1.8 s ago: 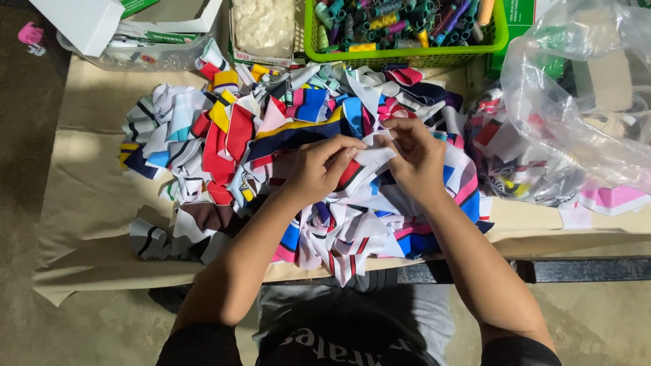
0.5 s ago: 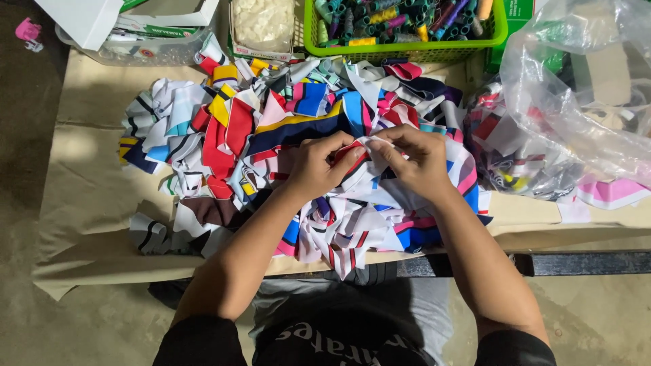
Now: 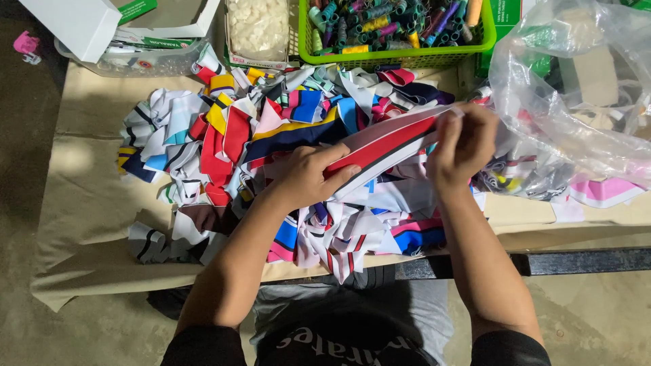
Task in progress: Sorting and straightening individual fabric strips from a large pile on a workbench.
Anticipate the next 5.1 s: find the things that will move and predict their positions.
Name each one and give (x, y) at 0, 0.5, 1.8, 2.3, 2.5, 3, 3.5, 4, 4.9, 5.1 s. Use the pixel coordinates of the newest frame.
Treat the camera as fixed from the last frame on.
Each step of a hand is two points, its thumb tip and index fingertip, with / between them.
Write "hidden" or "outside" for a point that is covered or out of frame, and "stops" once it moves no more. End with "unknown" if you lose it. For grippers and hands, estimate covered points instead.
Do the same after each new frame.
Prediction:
red strip with white edges and black stripe: (387, 145) (369, 153) (338, 120) (291, 189) (296, 203) (296, 209) (305, 222) (334, 190) (356, 151) (348, 153)
left hand: (359, 167)/(351, 167) (307, 199)/(325, 186) (275, 133)/(272, 122) (193, 270)/(198, 257) (195, 285)/(199, 274) (185, 306)/(189, 306) (322, 198)/(320, 195) (316, 180)/(327, 167) (379, 144)/(383, 138) (382, 144)/(389, 138)
right hand: (455, 112)/(451, 109) (458, 98)/(454, 95) (430, 105)/(424, 103) (308, 256)/(304, 256) (293, 290)/(290, 272) (295, 296)/(293, 294) (309, 281)/(297, 282) (358, 164)/(348, 155) (414, 114)/(427, 100) (400, 115)/(409, 102)

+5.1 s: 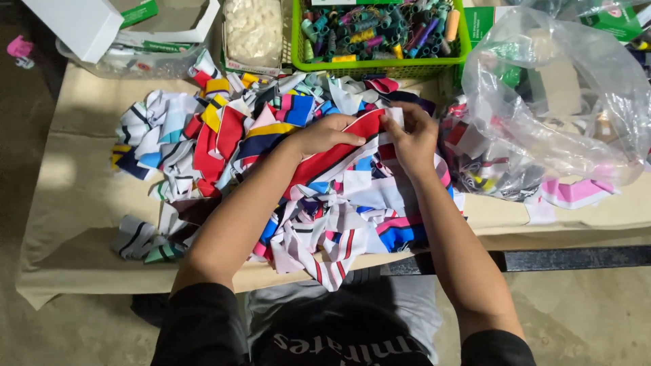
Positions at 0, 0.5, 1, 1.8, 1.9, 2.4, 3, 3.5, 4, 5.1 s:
red strip with white edges and black stripe: (336, 150) (344, 154) (346, 155) (349, 117) (350, 111) (341, 114) (345, 114) (335, 106) (334, 105) (347, 147)
left hand: (367, 141)/(374, 137) (369, 142)/(373, 135) (366, 146)/(368, 144) (300, 113)/(306, 104) (300, 110)/(302, 100) (277, 104)/(273, 99) (285, 109)/(281, 104) (266, 92)/(261, 92) (261, 93)/(257, 93) (354, 152)/(340, 138)
right hand: (384, 116)/(393, 105) (396, 140)/(392, 134) (389, 116)/(384, 111) (419, 107)/(417, 105) (415, 107)/(414, 104) (414, 102)/(410, 105) (409, 106)/(410, 96) (414, 102)/(413, 105) (414, 102)/(420, 97) (361, 147)/(351, 143)

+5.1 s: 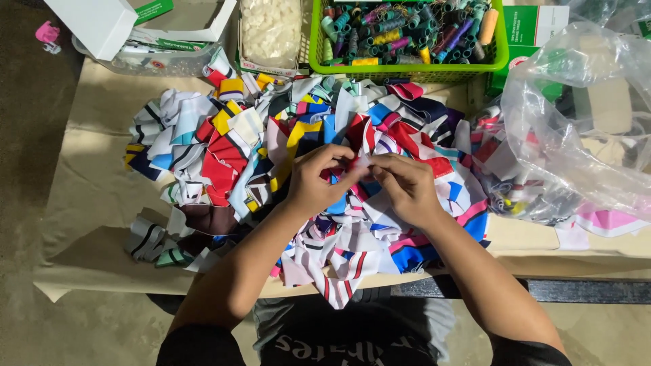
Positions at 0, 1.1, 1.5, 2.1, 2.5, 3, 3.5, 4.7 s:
red strip with white edges and black stripe: (361, 165) (372, 173) (376, 176) (364, 158) (366, 161) (386, 162) (365, 184) (371, 178)
left hand: (368, 171)/(354, 155) (369, 173)/(363, 162) (367, 178)/(363, 172) (333, 146)/(332, 131) (336, 150)/(341, 148) (354, 178)/(360, 161) (365, 178)/(366, 179) (363, 176)/(370, 178)
right hand: (376, 166)/(365, 160) (374, 171)/(380, 167) (376, 179)/(379, 168) (387, 173)/(389, 158) (397, 165)/(395, 151) (418, 139)/(421, 133) (372, 177)/(367, 166) (376, 178)/(380, 167)

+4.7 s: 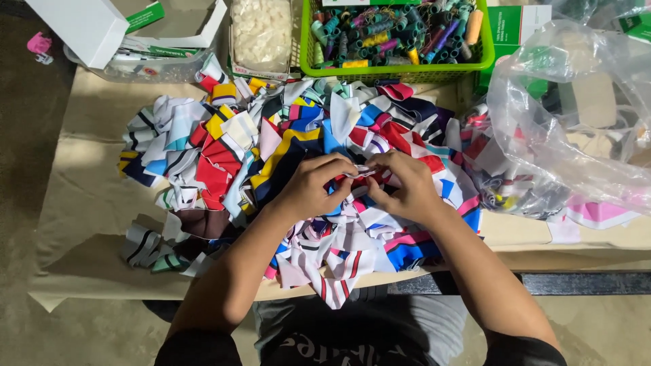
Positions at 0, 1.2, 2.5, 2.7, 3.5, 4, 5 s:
red strip with white edges and black stripe: (359, 177) (357, 163) (355, 170) (356, 166) (354, 164) (355, 162) (529, 92)
left hand: (351, 175)/(358, 177) (344, 161)/(356, 155) (345, 169)/(348, 154) (348, 174)/(350, 153) (337, 161)/(347, 151) (351, 166)/(354, 152) (348, 169)/(349, 166)
right hand: (364, 176)/(368, 166) (369, 170)/(367, 166) (366, 169)/(354, 157) (366, 168)/(352, 156) (368, 163)/(347, 165) (357, 172)/(356, 159) (469, 199)/(482, 175)

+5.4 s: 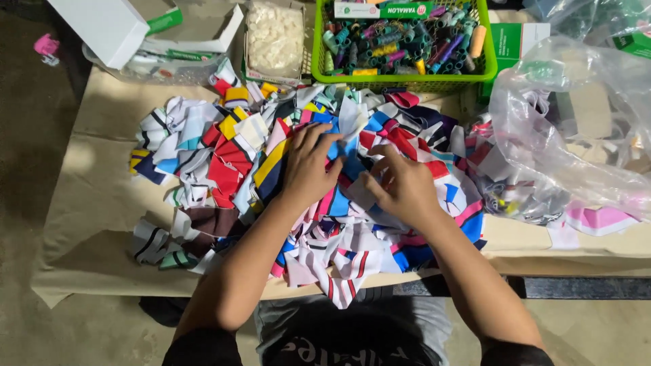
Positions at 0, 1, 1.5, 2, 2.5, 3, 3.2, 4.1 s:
left hand: (340, 158)/(340, 139) (348, 155)/(343, 138) (351, 152)/(344, 139) stops
right hand: (369, 181)/(373, 160) (368, 161)/(370, 159) (368, 158)/(372, 156) (370, 159)/(373, 157) (369, 157)/(376, 159) (372, 158)/(376, 159) (376, 161)/(377, 162) (366, 161)/(367, 160)

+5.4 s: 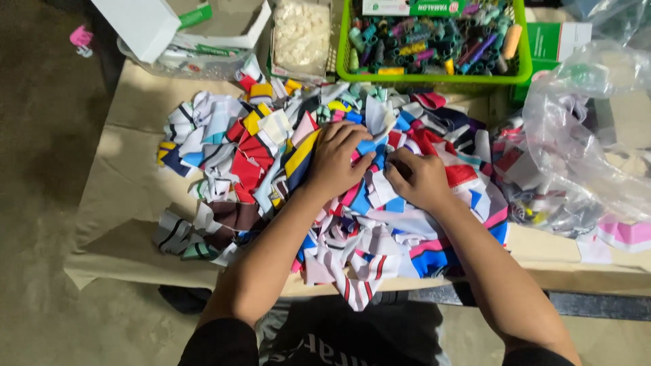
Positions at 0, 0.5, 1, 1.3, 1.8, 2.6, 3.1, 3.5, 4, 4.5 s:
navy and yellow fabric strip: (301, 158) (316, 170) (347, 150) (325, 165) (393, 171) (354, 209) (397, 178) (364, 203) stops
blue strip with pink and black stripes: (370, 151) (390, 166) (394, 169) (368, 177) (410, 177) (324, 194) (307, 179) (362, 139) (380, 162) (386, 161)
left hand: (373, 151)/(371, 138) (390, 167)/(394, 154) (334, 170)/(328, 151) (354, 178)/(356, 166) (341, 209)/(335, 179) (312, 190)/(317, 160) (302, 183)/(300, 163) (361, 153)/(358, 138) (378, 169)/(374, 157) (363, 161)/(363, 151)
right hand: (390, 163)/(389, 159) (393, 175)/(402, 163) (397, 186)/(399, 167) (360, 200)/(362, 160) (434, 153)/(432, 141) (353, 210)/(366, 199) (391, 170)/(391, 151) (352, 204)/(356, 173) (396, 168)/(394, 160) (408, 170)/(408, 135)

